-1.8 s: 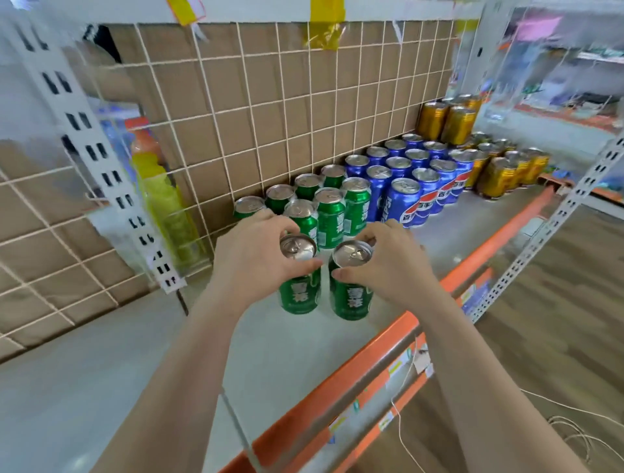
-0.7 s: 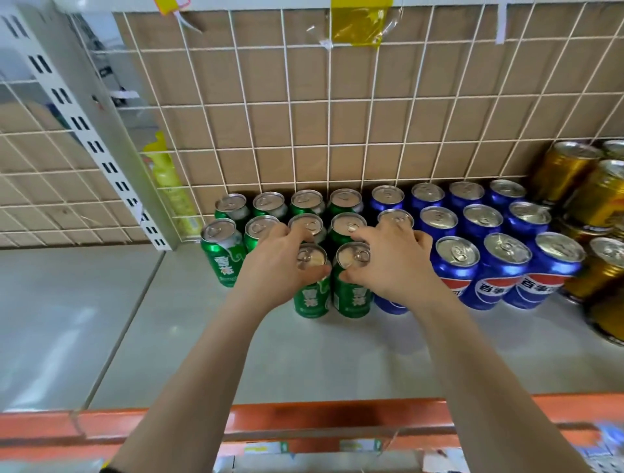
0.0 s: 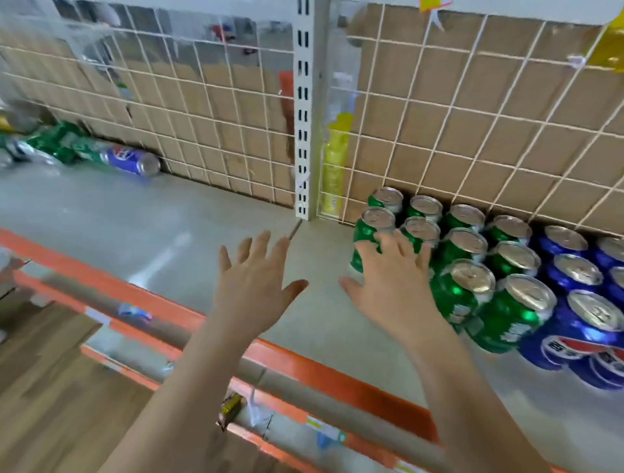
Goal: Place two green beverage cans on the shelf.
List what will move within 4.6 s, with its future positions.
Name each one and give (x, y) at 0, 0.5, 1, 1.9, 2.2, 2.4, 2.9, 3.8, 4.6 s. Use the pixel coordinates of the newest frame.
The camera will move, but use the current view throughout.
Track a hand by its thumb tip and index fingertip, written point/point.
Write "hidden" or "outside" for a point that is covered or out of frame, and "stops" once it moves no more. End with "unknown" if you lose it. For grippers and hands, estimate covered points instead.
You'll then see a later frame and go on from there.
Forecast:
green soda can: hidden outside outside outside outside (3, 162) (6, 164) outside (1, 169)
green soda can: hidden (63, 141) (63, 141) (63, 141) (62, 132) (68, 135) (82, 155) (36, 150) (10, 172)
left hand: (308, 271)/(286, 226) (43, 276)/(20, 239) outside outside outside outside outside outside outside/(23, 136)
right hand: (339, 273)/(356, 239) (110, 259)/(133, 230) (12, 215)/(34, 196) (4, 145)/(26, 143) (10, 136)/(37, 133) (23, 133)/(48, 126) (52, 127)/(79, 117) (4, 129)/(34, 127) outside

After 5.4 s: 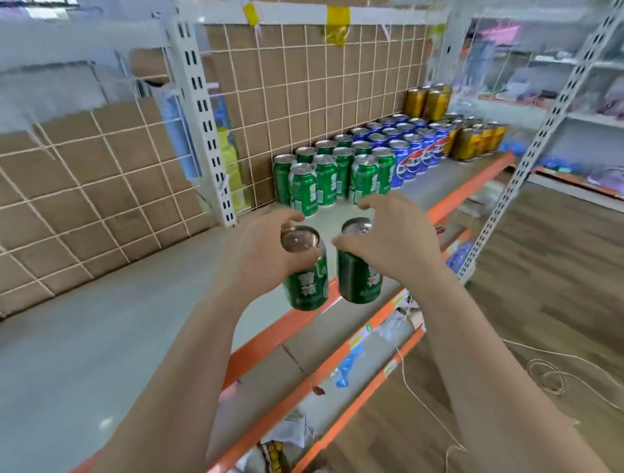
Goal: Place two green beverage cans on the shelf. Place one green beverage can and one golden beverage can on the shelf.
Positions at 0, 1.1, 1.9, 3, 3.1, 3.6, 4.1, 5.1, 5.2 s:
green soda can: (304, 269) (329, 196) (325, 200) stops
green soda can: (359, 263) (349, 186) stops
left hand: (324, 249)/(305, 217) (340, 176)/(322, 166) (330, 183)/(303, 167) outside outside unknown
right hand: (332, 234)/(356, 200) (336, 175)/(341, 163) (332, 168)/(331, 161) outside outside unknown

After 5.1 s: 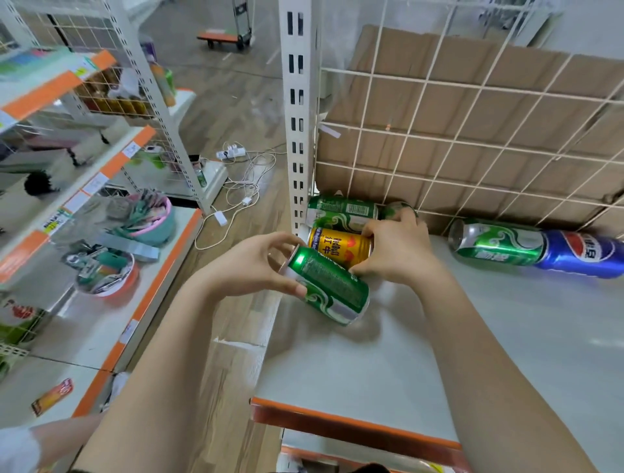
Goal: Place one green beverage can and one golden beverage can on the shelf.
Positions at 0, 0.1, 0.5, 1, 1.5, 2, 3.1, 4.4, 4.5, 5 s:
green soda can: (327, 285) (325, 285) (324, 282) (313, 278) (288, 269) (353, 278) outside outside outside outside
golden beverage can: (339, 247) (339, 248) (355, 246) (347, 257) (339, 258) (415, 289) hidden hidden outside outside
left hand: (310, 293)/(311, 246) (312, 288)/(314, 245) (331, 269)/(323, 228) (329, 250)/(297, 237) (300, 261)/(306, 221) (397, 264)/(372, 224) unknown
right hand: (346, 268)/(354, 233) (345, 270)/(357, 239) (356, 260)/(345, 212) (337, 239)/(334, 208) (322, 238)/(350, 212) (408, 285)/(427, 234) outside unknown

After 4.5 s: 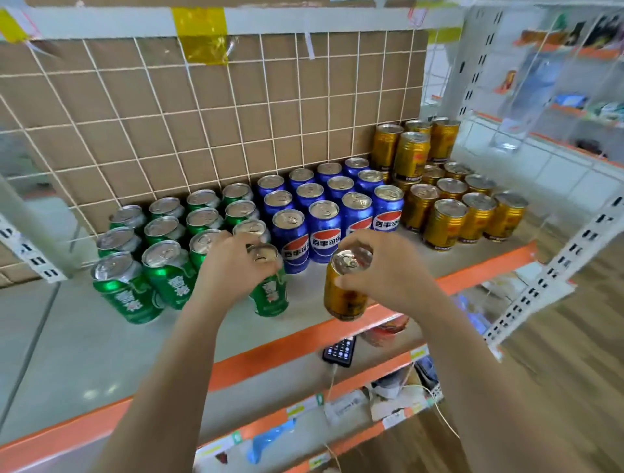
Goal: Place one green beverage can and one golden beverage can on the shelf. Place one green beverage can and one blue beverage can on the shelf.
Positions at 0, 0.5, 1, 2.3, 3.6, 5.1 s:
golden beverage can: (347, 284) (349, 230) (428, 175) (450, 144) hidden hidden
left hand: (282, 260)/(262, 256) (292, 244)/(264, 214) (395, 165)/(372, 143) (408, 142)/(385, 123) outside outside
right hand: (334, 279)/(335, 250) (335, 226)/(332, 197) (416, 168)/(412, 146) (440, 129)/(429, 115) outside outside

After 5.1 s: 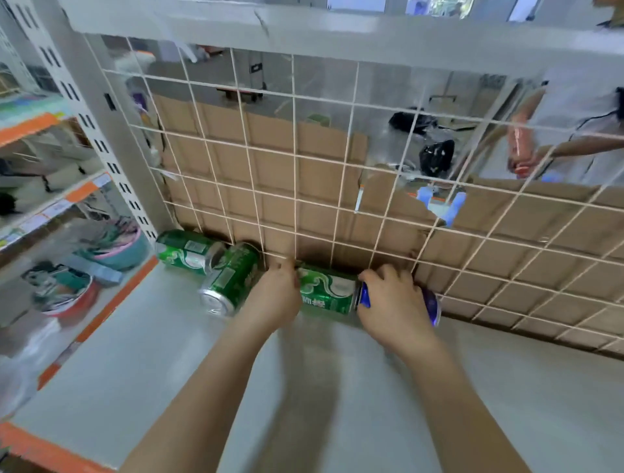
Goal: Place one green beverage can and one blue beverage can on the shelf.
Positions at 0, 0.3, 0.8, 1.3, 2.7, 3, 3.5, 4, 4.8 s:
green soda can: (326, 291) (326, 288) (330, 288) (376, 336) hidden hidden hidden outside outside
blue Pepsi can: (402, 302) (395, 298) (406, 304) (479, 362) hidden hidden hidden hidden hidden
left hand: (291, 282)/(293, 262) (312, 299)/(302, 255) (325, 298)/(312, 256) (416, 321)/(385, 282) unknown
right hand: (360, 295)/(360, 277) (351, 309)/(363, 271) (380, 291)/(401, 267) (456, 315)/(475, 294) unknown

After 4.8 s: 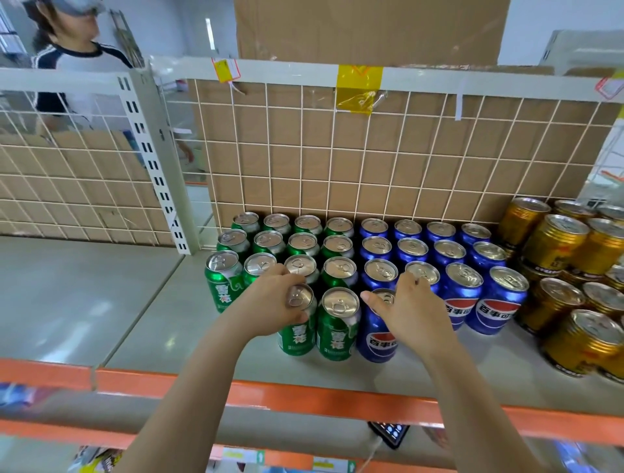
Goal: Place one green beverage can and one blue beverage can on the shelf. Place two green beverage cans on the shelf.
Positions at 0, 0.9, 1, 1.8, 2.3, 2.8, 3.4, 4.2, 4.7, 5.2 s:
left hand: (310, 312)/(311, 274) (241, 316)/(223, 262) (198, 320)/(172, 266) outside outside outside outside outside outside outside
right hand: (362, 289)/(399, 281) (248, 306)/(275, 276) (204, 316)/(235, 281) outside outside outside outside outside outside outside

